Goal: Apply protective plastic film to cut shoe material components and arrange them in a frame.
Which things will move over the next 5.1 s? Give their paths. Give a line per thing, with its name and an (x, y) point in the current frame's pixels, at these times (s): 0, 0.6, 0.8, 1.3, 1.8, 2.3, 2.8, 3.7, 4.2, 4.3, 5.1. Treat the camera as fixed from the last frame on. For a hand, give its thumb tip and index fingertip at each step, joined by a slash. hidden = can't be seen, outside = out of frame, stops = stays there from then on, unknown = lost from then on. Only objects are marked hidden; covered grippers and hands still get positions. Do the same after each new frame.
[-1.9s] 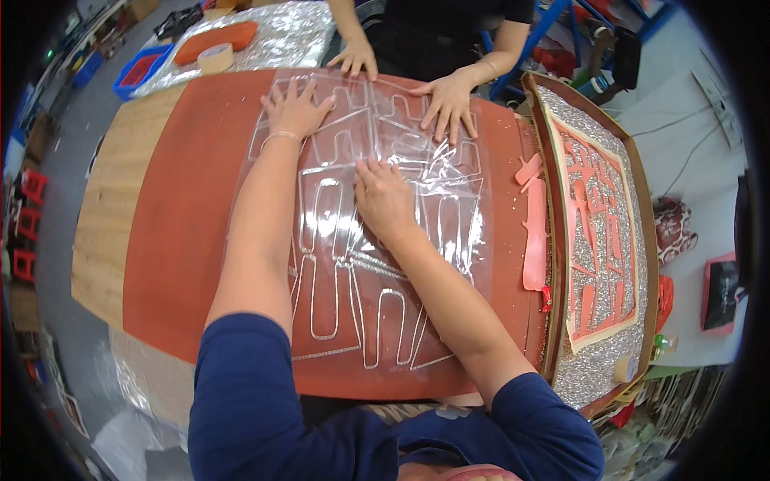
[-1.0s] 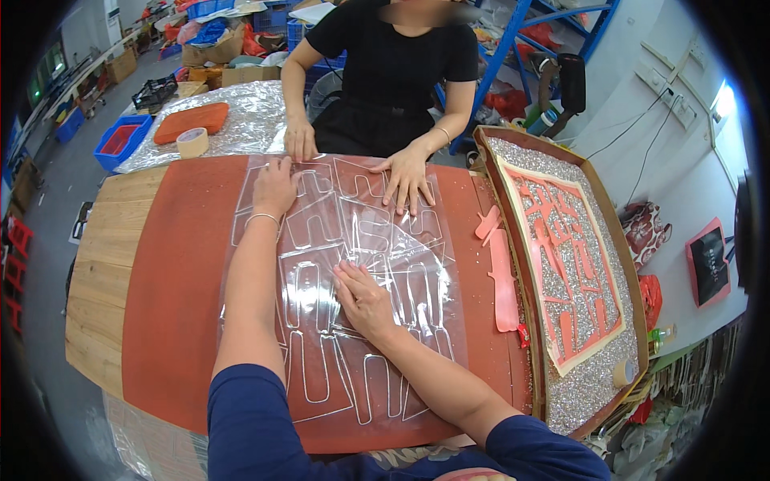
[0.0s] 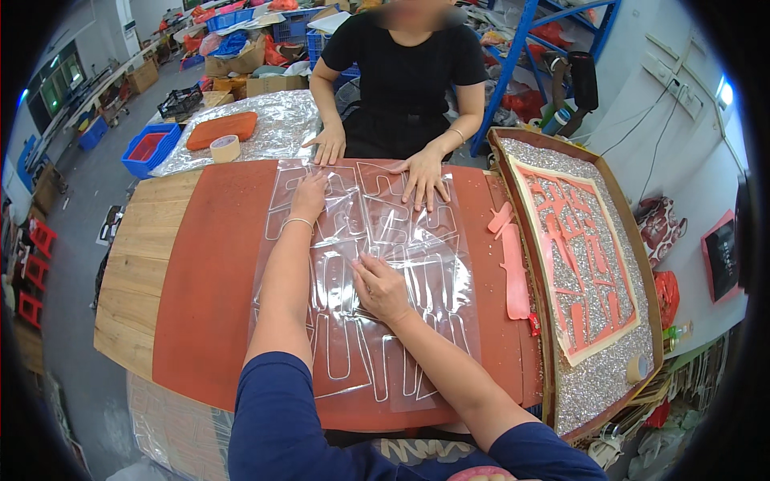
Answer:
clear plastic film: (367, 277) (371, 281) (370, 280) (366, 275) (372, 275) (375, 273) (395, 269) (370, 284) (366, 290) (363, 289) (373, 284)
left hand: (324, 186)/(325, 179) (320, 186)/(319, 177) (320, 184)/(319, 175) (321, 187)/(320, 175) (312, 188)/(314, 175) (306, 177)/(313, 196) (340, 275)/(409, 207) (366, 365)/(363, 350) (337, 363)/(337, 360) (337, 363)/(338, 361) (302, 201)/(306, 178)

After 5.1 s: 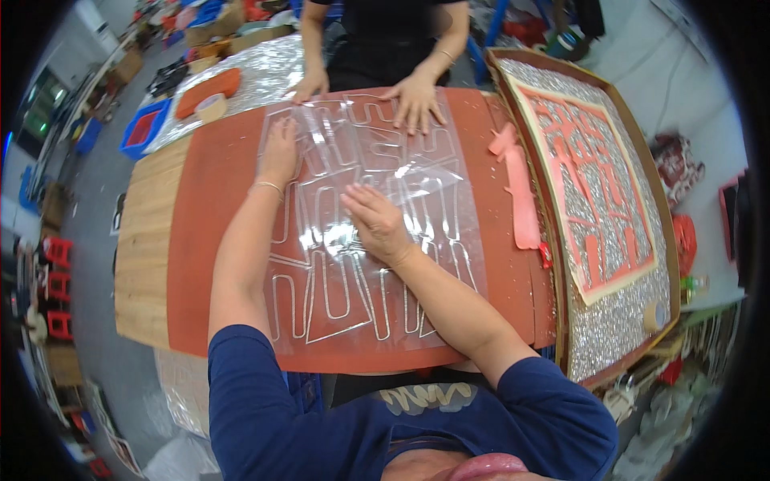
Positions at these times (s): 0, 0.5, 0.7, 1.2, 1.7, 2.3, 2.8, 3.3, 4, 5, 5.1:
clear plastic film: (371, 216) (380, 204) (370, 202) (376, 197) (368, 199) (370, 214) (357, 215) (366, 215) (362, 287) (358, 377) (359, 376)
left hand: (292, 142)/(292, 119) (290, 120)/(296, 111) (294, 123)/(300, 110) (297, 117)/(301, 111) (294, 117)/(295, 111) (283, 133)/(288, 126) (283, 133)/(285, 127) (274, 140)/(274, 134) (246, 299)/(244, 293) (209, 423)/(193, 428) (191, 434)/(171, 441)
right hand: (352, 211)/(344, 196) (351, 218)/(344, 200) (355, 216)/(347, 200) (365, 217)/(354, 202) (364, 212)/(355, 199) (362, 230)/(355, 223) (380, 235)/(372, 226) (378, 235)/(370, 228) (449, 327)/(437, 324) (487, 402)/(473, 400) (488, 400)/(474, 398)

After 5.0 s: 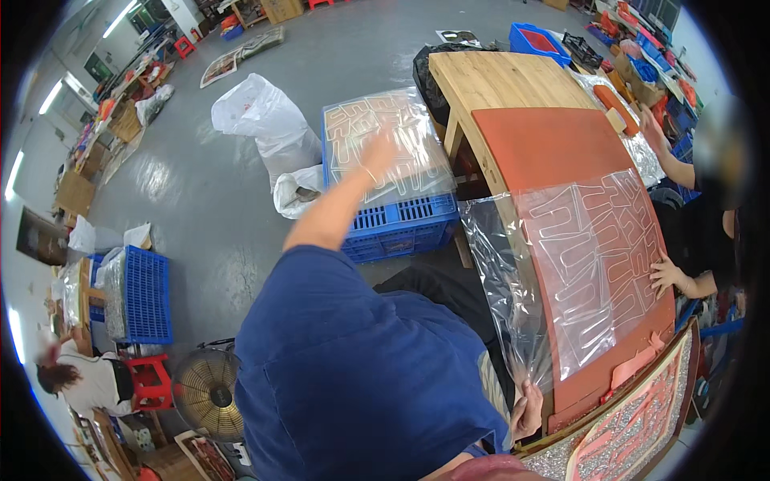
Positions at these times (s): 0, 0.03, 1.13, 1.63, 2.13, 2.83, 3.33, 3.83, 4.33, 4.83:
clear plastic film: (535, 283) (535, 284) (575, 295) (573, 298) (563, 286) (551, 245) (545, 230) (539, 218) (496, 189) (391, 182)
left hand: (391, 147)/(380, 129) (367, 127)/(348, 104) (521, 356)/(553, 350) (517, 350)/(548, 344) (499, 329)/(527, 325) (457, 282)/(485, 268) (430, 189)/(451, 171) (400, 119)/(415, 111) (351, 79)/(363, 78) (257, 114)/(267, 116)
right hand: (525, 397)/(527, 383) (525, 398)/(526, 384) (529, 391)/(534, 381) (594, 348)/(621, 333) (590, 342)/(598, 327) (588, 348)/(604, 333) (566, 359)/(583, 346) (536, 359)/(556, 349) (466, 296)/(494, 292) (350, 266)/(359, 265)

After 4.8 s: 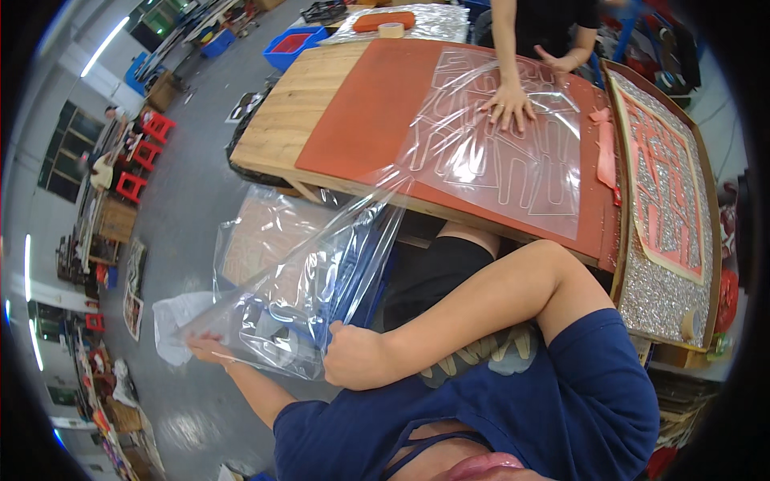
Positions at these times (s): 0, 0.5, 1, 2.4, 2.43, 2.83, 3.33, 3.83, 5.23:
clear plastic film: (307, 283) (261, 372) (240, 165) (303, 131) (303, 131) (306, 120) (310, 117) (316, 118) (322, 115)
left hand: (187, 338)/(193, 330) (202, 424)/(207, 421) (153, 81)/(150, 82) (334, 111)/(323, 108) (335, 112)/(324, 108) (344, 114)/(329, 110) (376, 151)/(358, 142) (396, 190)/(381, 177) (397, 174)/(390, 180)
right hand: (346, 375)/(351, 367) (298, 362)/(314, 356) (314, 177)/(320, 204) (369, 148)/(359, 177) (370, 148)/(360, 176) (367, 164)/(368, 174) (388, 180)/(394, 196) (514, 259)/(509, 264) (577, 234)/(577, 238)

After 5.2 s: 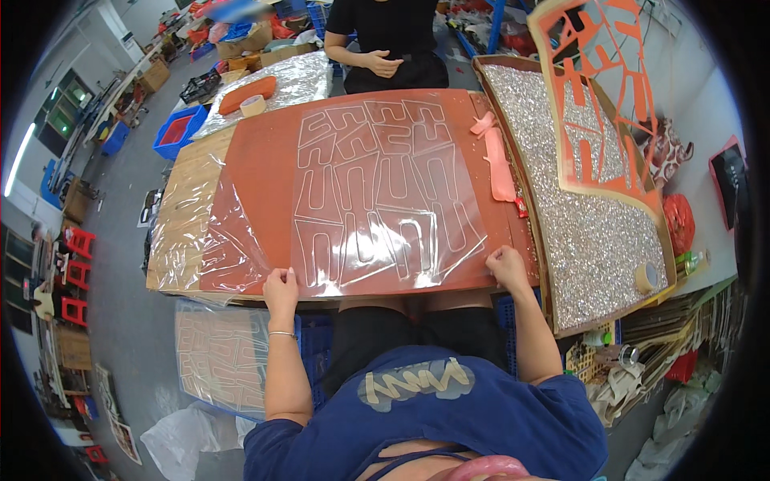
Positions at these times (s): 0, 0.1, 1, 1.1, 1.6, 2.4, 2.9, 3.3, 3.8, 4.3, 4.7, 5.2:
pink cut-out template with taped border: (599, 96) (599, 96) (599, 96) (599, 96) (626, 83) (508, 81) (456, 140) (418, 157) (376, 178) (377, 182) (381, 196) (375, 200)
left hand: (291, 269)/(288, 275) (292, 270)/(288, 274) (285, 272)/(282, 265) (286, 271)/(283, 263) (342, 254)/(340, 248) (370, 192)/(428, 184) (379, 238)/(386, 202) (330, 239)/(342, 202) (258, 261)/(278, 235) (269, 263)/(276, 244) (289, 280)/(296, 271) (301, 275)/(309, 271)
right hand: (489, 258)/(491, 261) (493, 257)/(495, 261) (620, 175)/(609, 169) (621, 164)/(624, 169) (685, 127)/(671, 117) (655, 167)/(640, 125) (614, 198)/(608, 176) (575, 215)/(567, 201) (493, 262)/(477, 255) (498, 239)/(507, 208) (491, 259)/(496, 237) (497, 254)/(497, 239)

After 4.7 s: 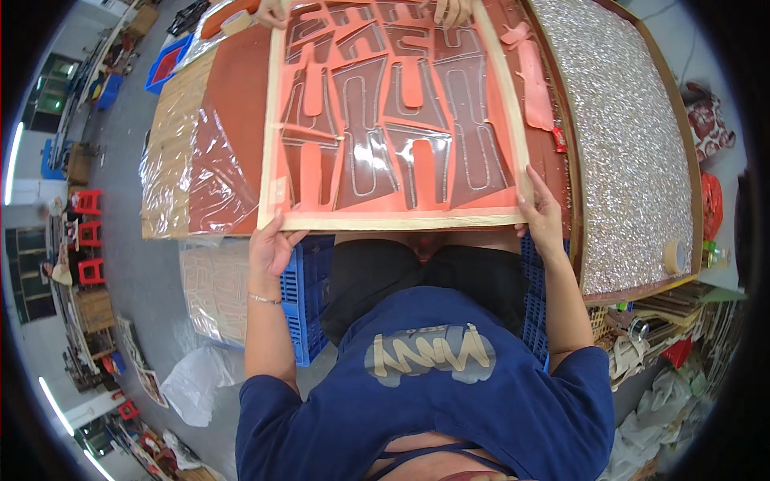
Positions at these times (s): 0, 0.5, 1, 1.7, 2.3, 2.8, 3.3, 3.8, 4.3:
pink cut-out template with taped border: (387, 108) (380, 113) (383, 103) (389, 100) (390, 100) (387, 107) (381, 93) (378, 123) (391, 119)
left hand: (278, 214)/(287, 201) (292, 207)/(302, 200) (326, 188)/(332, 180) (334, 184)/(337, 175) (328, 183)/(330, 172) (328, 193)/(334, 184) (330, 169)/(338, 158) (322, 203)/(329, 198) (336, 209)/(347, 209)
right hand: (519, 197)/(527, 170) (525, 190)/(526, 171) (540, 181)/(537, 169) (540, 180)/(536, 169) (540, 178)/(535, 166) (533, 179)/(529, 168) (529, 136)/(521, 117) (521, 192)/(516, 179) (518, 188)/(518, 171)

